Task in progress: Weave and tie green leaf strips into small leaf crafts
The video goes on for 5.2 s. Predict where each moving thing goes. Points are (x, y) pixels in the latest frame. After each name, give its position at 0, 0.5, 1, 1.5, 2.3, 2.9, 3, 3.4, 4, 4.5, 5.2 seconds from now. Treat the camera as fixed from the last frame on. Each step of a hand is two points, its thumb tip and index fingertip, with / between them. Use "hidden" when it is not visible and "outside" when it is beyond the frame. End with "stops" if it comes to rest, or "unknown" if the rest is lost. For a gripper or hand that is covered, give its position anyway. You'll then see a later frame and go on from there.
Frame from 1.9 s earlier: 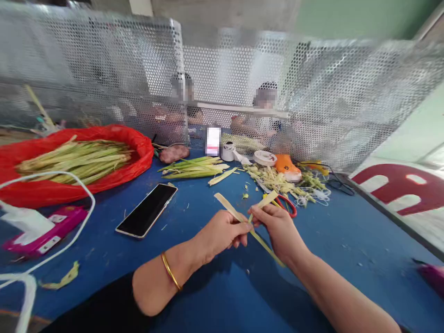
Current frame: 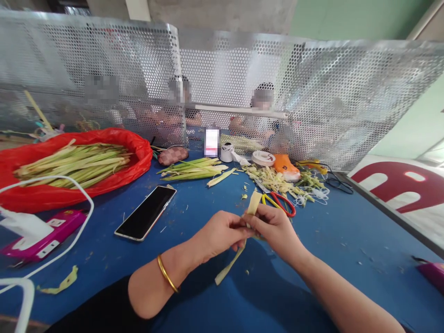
woven green leaf strips: (250, 228) (234, 216) (234, 214) (239, 216) (232, 206) (233, 210) (233, 210) (230, 210) (237, 216) (244, 212) (243, 208)
left hand: (257, 233)/(252, 242) (241, 209)/(244, 216) (244, 214)/(245, 216) (245, 214)/(250, 218) (236, 202)/(237, 209) (235, 209)/(239, 207) (234, 209)/(234, 209) (233, 208)/(230, 208) (244, 213)/(244, 217) (252, 216)/(254, 220) (252, 213)/(242, 212)
right hand: (244, 216)/(246, 224) (243, 233)/(234, 231) (236, 237)/(227, 233) (251, 218)/(248, 222) (244, 218)/(245, 218) (242, 231)/(227, 230) (241, 229)/(229, 228) (247, 221)/(236, 215) (247, 225)/(238, 225) (251, 213)/(253, 221) (248, 211)/(250, 217)

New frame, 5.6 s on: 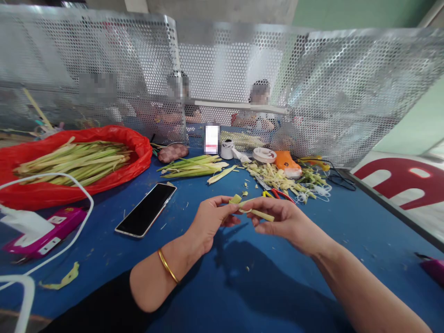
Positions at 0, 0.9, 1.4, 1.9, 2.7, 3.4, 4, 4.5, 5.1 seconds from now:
woven green leaf strips: (238, 203) (244, 204) (245, 206) (248, 208) (250, 221) (244, 211) (249, 219) (237, 200) (237, 203)
left hand: (242, 205)/(238, 203) (248, 207)/(247, 206) (248, 209)/(249, 207) (249, 212)/(252, 211) (258, 229)/(253, 231) (254, 214)/(253, 219) (257, 223)/(254, 229) (248, 206)/(248, 203) (244, 202)/(243, 204)
right hand: (254, 223)/(244, 210) (251, 204)/(252, 213) (249, 208)/(251, 217) (251, 207)/(247, 205) (259, 197)/(259, 205) (260, 192)/(261, 206) (254, 196)/(253, 206) (238, 217)/(241, 231) (239, 230)/(246, 242)

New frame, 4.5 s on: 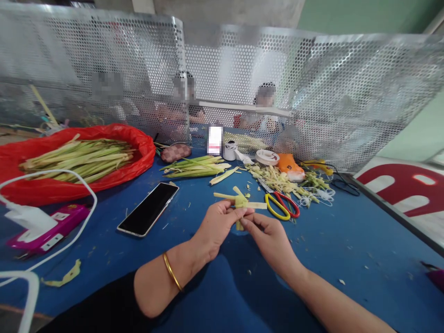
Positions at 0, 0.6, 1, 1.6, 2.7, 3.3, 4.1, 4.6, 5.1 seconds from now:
woven green leaf strips: (241, 202) (241, 205) (241, 205) (238, 206) (258, 245) (259, 255) (246, 233) (256, 241) (244, 208)
left hand: (251, 208)/(251, 206) (248, 204)/(247, 206) (253, 206)/(248, 207) (250, 205)/(241, 211) (270, 245)/(257, 264) (269, 253)/(266, 273) (259, 221)/(262, 236) (267, 240)/(268, 251) (252, 212)/(253, 207)
right hand: (241, 220)/(244, 233) (242, 232)/(249, 244) (253, 211)/(255, 217) (250, 221)/(257, 237) (252, 214)/(257, 220) (251, 215)/(254, 220) (253, 212)/(256, 218) (255, 208)/(260, 216) (273, 194)/(272, 200)

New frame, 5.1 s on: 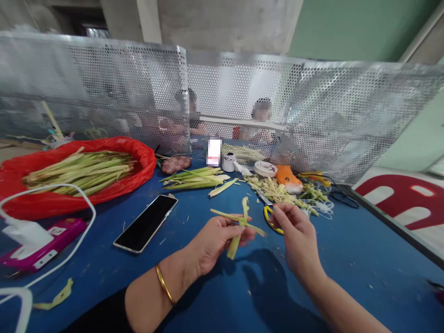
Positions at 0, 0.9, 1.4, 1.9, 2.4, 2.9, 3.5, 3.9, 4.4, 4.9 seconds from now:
woven green leaf strips: (243, 222) (241, 220) (240, 223) (241, 225) (253, 257) (255, 264) (248, 244) (253, 260) (254, 258) (243, 220)
left hand: (251, 227)/(252, 222) (247, 223)/(247, 215) (252, 224)/(247, 228) (250, 221)/(246, 231) (260, 249)/(249, 269) (259, 264)/(248, 283) (255, 228)/(261, 256) (260, 258)/(263, 271) (262, 255)/(260, 267) (250, 225)/(250, 217)
right hand: (271, 208)/(270, 214) (240, 240)/(250, 258) (248, 234)/(252, 252) (251, 239)/(253, 254) (247, 233)/(252, 242) (251, 231)/(255, 240) (254, 221)/(254, 239) (251, 230)/(247, 227) (257, 223)/(254, 217) (241, 239)/(245, 251)

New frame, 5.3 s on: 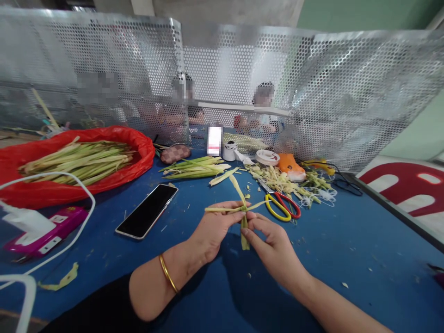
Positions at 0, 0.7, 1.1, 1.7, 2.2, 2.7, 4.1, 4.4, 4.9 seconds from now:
left hand: (252, 212)/(250, 204) (247, 212)/(248, 208) (246, 213)/(246, 208) (250, 214)/(248, 210) (245, 211)/(244, 207) (249, 217)/(250, 215) (247, 213)/(250, 211) (251, 212)/(248, 207) (250, 216)/(247, 208)
right hand: (244, 225)/(252, 243) (253, 217)/(254, 229) (248, 229)/(247, 241) (254, 215)/(259, 229) (251, 215)/(254, 228) (250, 215)/(246, 221) (262, 206)/(261, 212) (242, 225)/(246, 238) (244, 226)/(250, 242)

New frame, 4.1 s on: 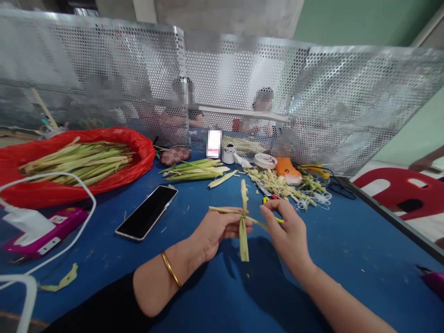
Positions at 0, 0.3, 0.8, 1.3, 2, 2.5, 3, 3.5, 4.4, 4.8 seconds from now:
woven green leaf strips: (243, 214) (242, 211) (242, 214) (238, 210) (239, 218) (250, 230) (248, 225) (256, 221) (253, 235) (246, 227)
left hand: (246, 215)/(249, 213) (251, 214)/(248, 209) (249, 217)/(246, 210) (244, 215)/(245, 208) (246, 214)/(245, 215) (257, 231)/(254, 236) (252, 214)/(257, 227) (239, 197)/(240, 203) (261, 233)/(253, 246) (245, 219)/(245, 233)
right hand: (262, 208)/(260, 214) (242, 226)/(246, 239) (244, 227)/(249, 243) (249, 221)/(251, 230) (246, 227)/(249, 243) (254, 211)/(257, 225) (256, 206)/(252, 217) (255, 212)/(259, 221) (250, 220)/(253, 228) (256, 228)/(251, 231)

